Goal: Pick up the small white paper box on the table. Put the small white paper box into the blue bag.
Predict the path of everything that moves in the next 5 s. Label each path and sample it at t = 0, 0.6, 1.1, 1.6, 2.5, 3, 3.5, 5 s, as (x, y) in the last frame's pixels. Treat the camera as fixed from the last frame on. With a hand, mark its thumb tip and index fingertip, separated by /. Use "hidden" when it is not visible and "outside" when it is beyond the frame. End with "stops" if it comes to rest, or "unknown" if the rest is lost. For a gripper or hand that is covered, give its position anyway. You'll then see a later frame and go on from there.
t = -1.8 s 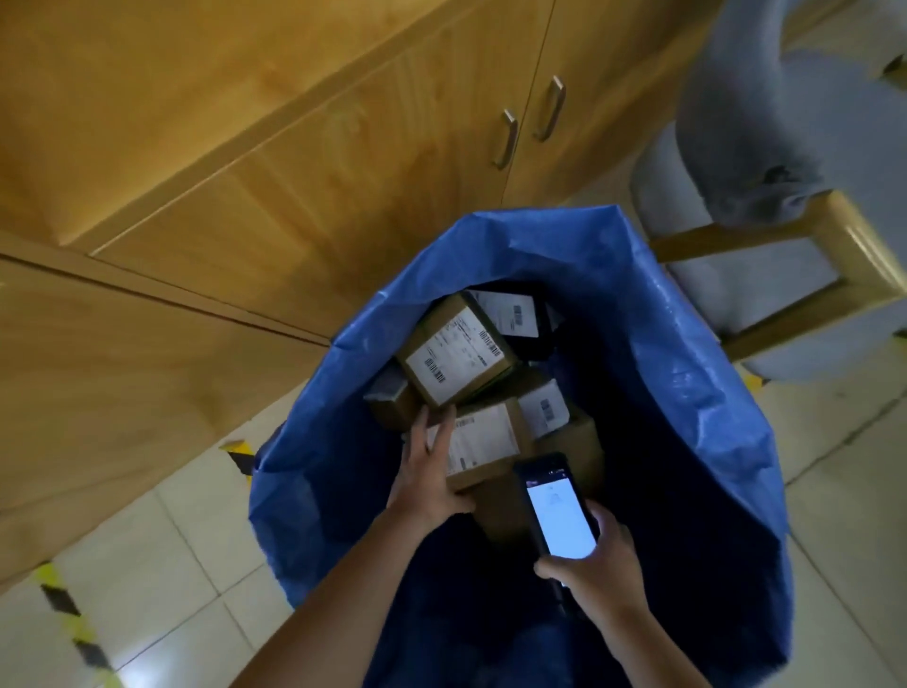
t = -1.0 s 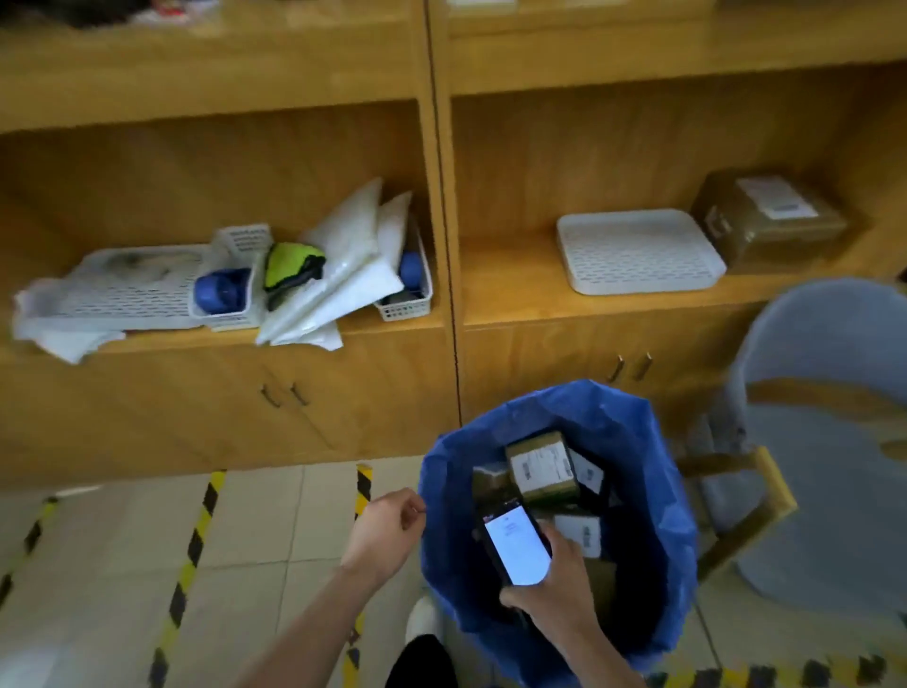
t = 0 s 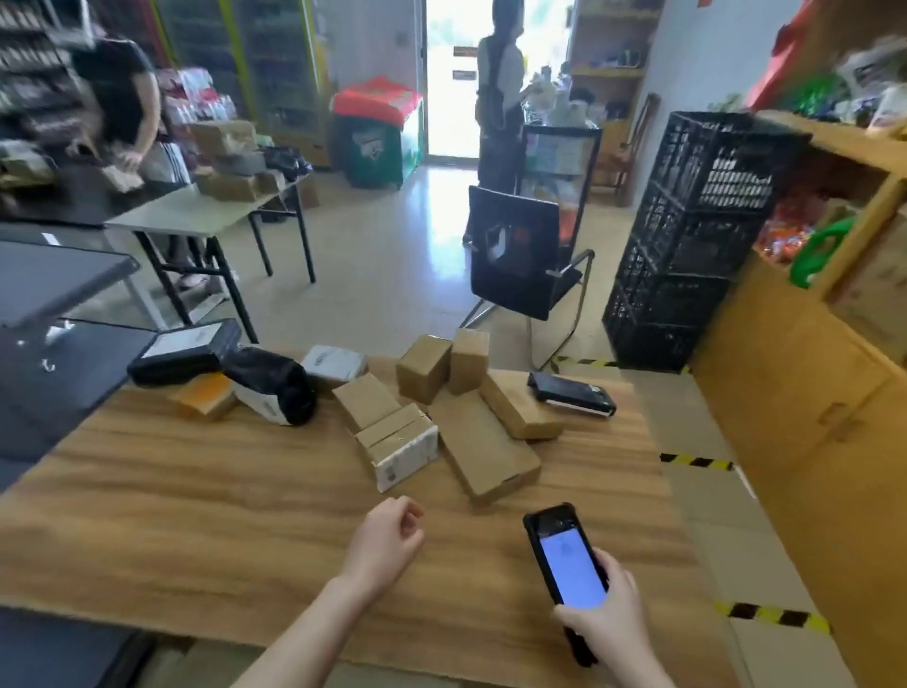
black handheld scanner phone: (570, 567) (466, 468) (405, 466) (342, 467) (239, 454) (241, 460) (336, 468) hidden
small paper box with white label face: (398, 445) (401, 443) (334, 497) (292, 487) (203, 473) (194, 472) (271, 452) hidden
left hand: (419, 529)/(423, 519) (396, 458)/(370, 418) (310, 490)/(297, 473) (289, 514)/(243, 462) (161, 504)/(160, 440) (157, 504)/(156, 438) (248, 489)/(241, 428) outside
right hand: (552, 610)/(584, 553) (464, 496)/(481, 443) (409, 494)/(413, 441) (338, 500)/(353, 447) (250, 475)/(240, 413) (249, 491)/(244, 420) (324, 512)/(349, 434) unknown

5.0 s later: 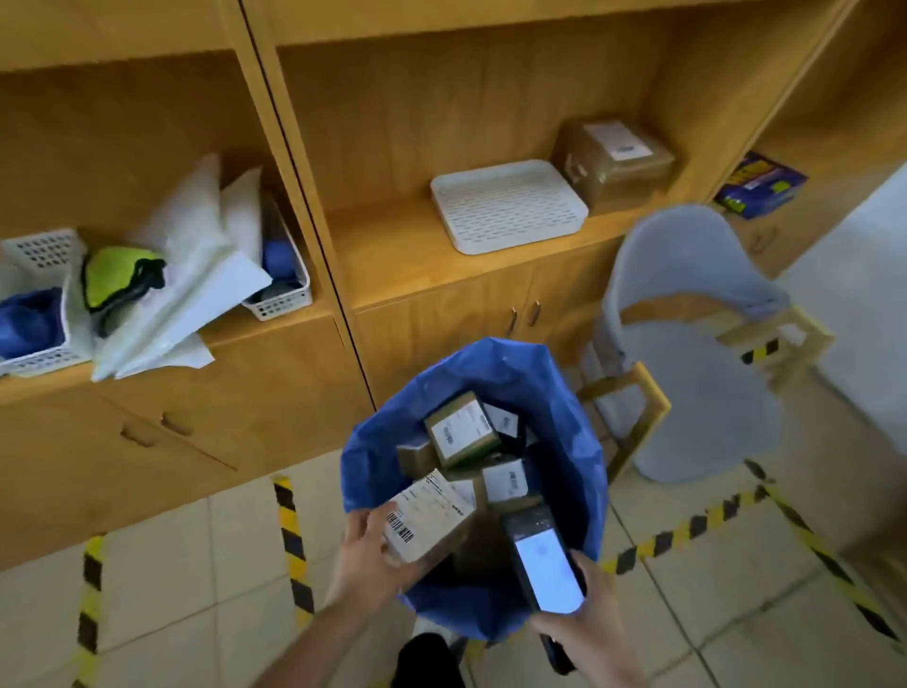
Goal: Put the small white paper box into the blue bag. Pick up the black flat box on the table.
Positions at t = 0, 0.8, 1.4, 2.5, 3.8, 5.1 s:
black handheld scanner phone: (546, 569) (482, 490) (447, 505) hidden hidden hidden
small paper box with white label face: (427, 518) (425, 440) (404, 453) hidden hidden hidden
left hand: (430, 560)/(394, 504) (439, 478)/(411, 452) (377, 513)/(362, 485) unknown
right hand: (529, 622)/(552, 562) (471, 517)/(494, 486) (442, 550)/(461, 491) unknown

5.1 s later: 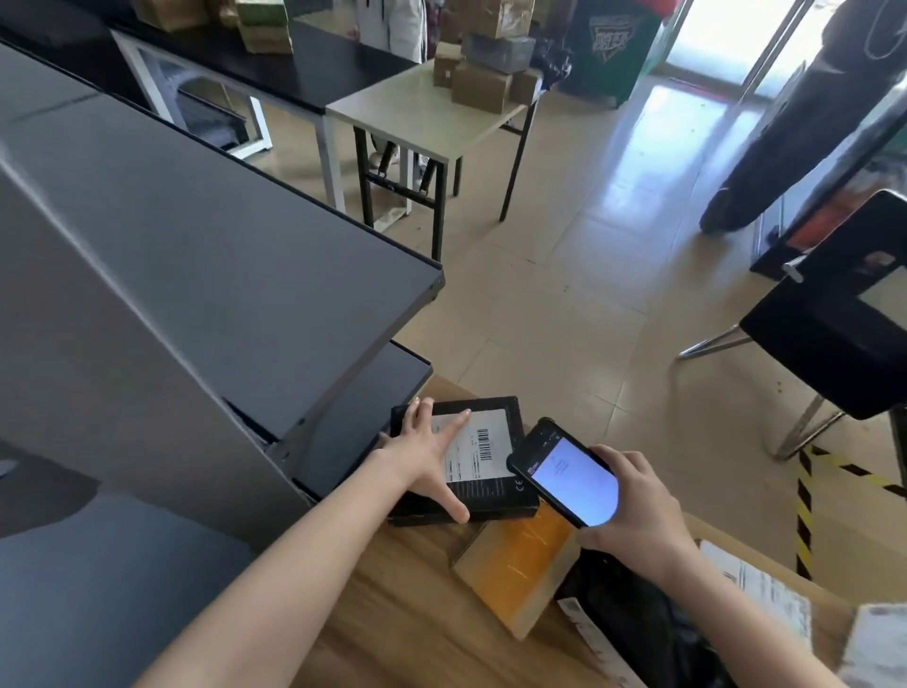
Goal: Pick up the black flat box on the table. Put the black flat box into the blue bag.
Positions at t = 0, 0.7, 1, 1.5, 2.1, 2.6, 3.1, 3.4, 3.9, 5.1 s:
black handheld scanner phone: (570, 478) outside outside outside outside outside outside outside outside hidden
black flat box: (465, 458) (398, 635) outside outside outside outside outside outside outside hidden
left hand: (464, 519)/(467, 407) outside/(386, 588) outside outside outside outside outside outside outside unknown
right hand: (573, 530)/(589, 443) outside/(593, 656) outside outside outside outside outside outside outside unknown

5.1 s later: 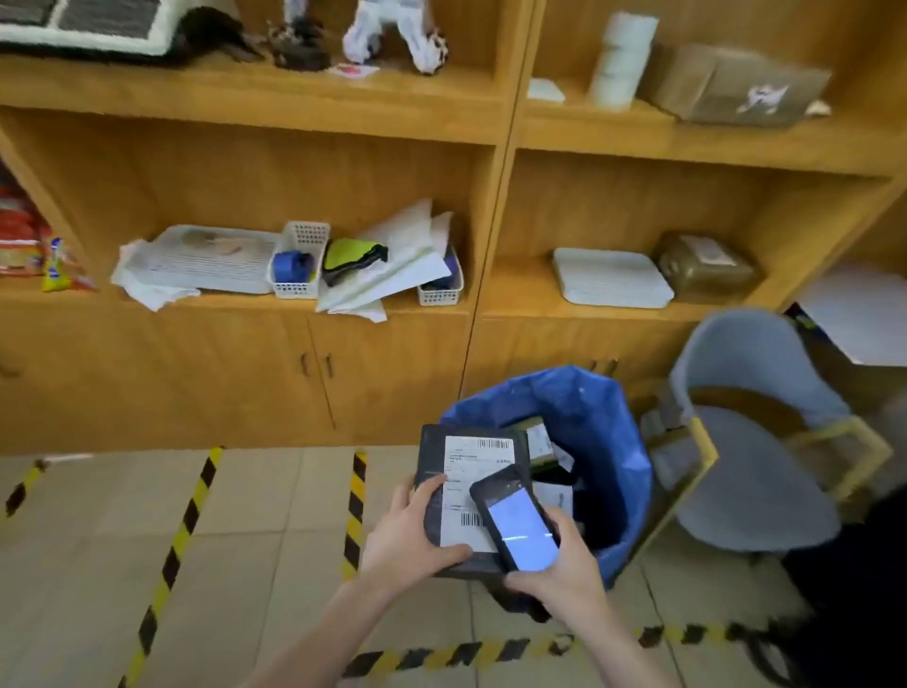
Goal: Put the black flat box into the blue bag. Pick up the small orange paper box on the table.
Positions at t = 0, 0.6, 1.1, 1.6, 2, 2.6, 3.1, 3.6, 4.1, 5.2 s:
black handheld scanner phone: (519, 526) (577, 458) (564, 441) (541, 434) (403, 505) outside hidden hidden hidden hidden
black flat box: (475, 496) (526, 486) (552, 455) stops
left hand: (471, 551)/(444, 472) (546, 475)/(529, 438) (531, 450)/(525, 426) (493, 449)/(484, 431) (312, 592)/(297, 567) unknown
right hand: (503, 581)/(530, 515) (572, 481)/(586, 456) (563, 458)/(573, 436) (543, 457)/(550, 426) (415, 547)/(407, 487) outside unknown

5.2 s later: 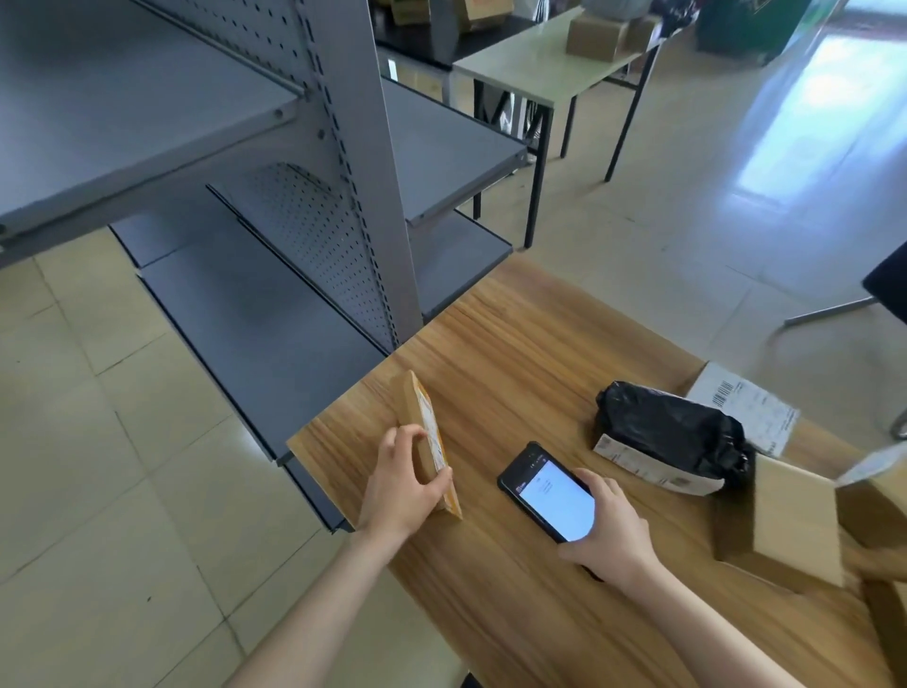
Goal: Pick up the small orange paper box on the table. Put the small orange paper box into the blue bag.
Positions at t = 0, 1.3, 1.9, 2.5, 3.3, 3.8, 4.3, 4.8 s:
black handheld scanner phone: (553, 498) (552, 496) (575, 525) outside hidden hidden hidden hidden
small orange paper box: (428, 441) (489, 439) (500, 454) outside hidden hidden hidden hidden
left hand: (452, 464)/(427, 430) (460, 501)/(444, 407) (475, 525)/(464, 430) outside unknown
right hand: (551, 547)/(576, 462) (547, 539)/(576, 462) (564, 574)/(605, 497) outside unknown

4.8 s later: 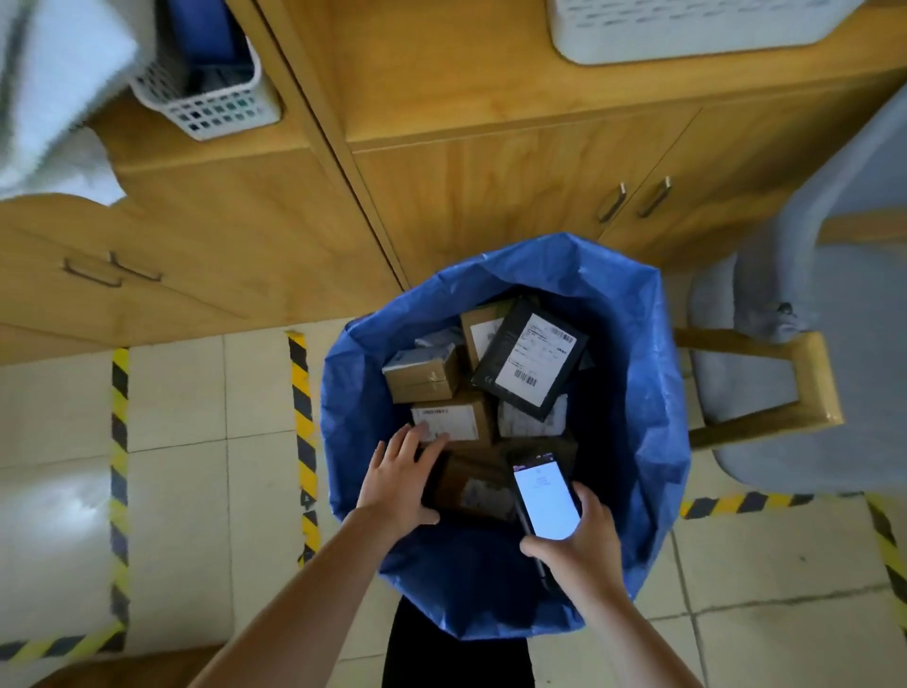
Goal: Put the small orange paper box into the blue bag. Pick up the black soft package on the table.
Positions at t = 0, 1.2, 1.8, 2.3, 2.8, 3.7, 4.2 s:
black handheld scanner phone: (544, 498) outside hidden hidden hidden hidden hidden
left hand: (439, 513)/(441, 426) outside unknown
right hand: (525, 544)/(567, 485) outside unknown

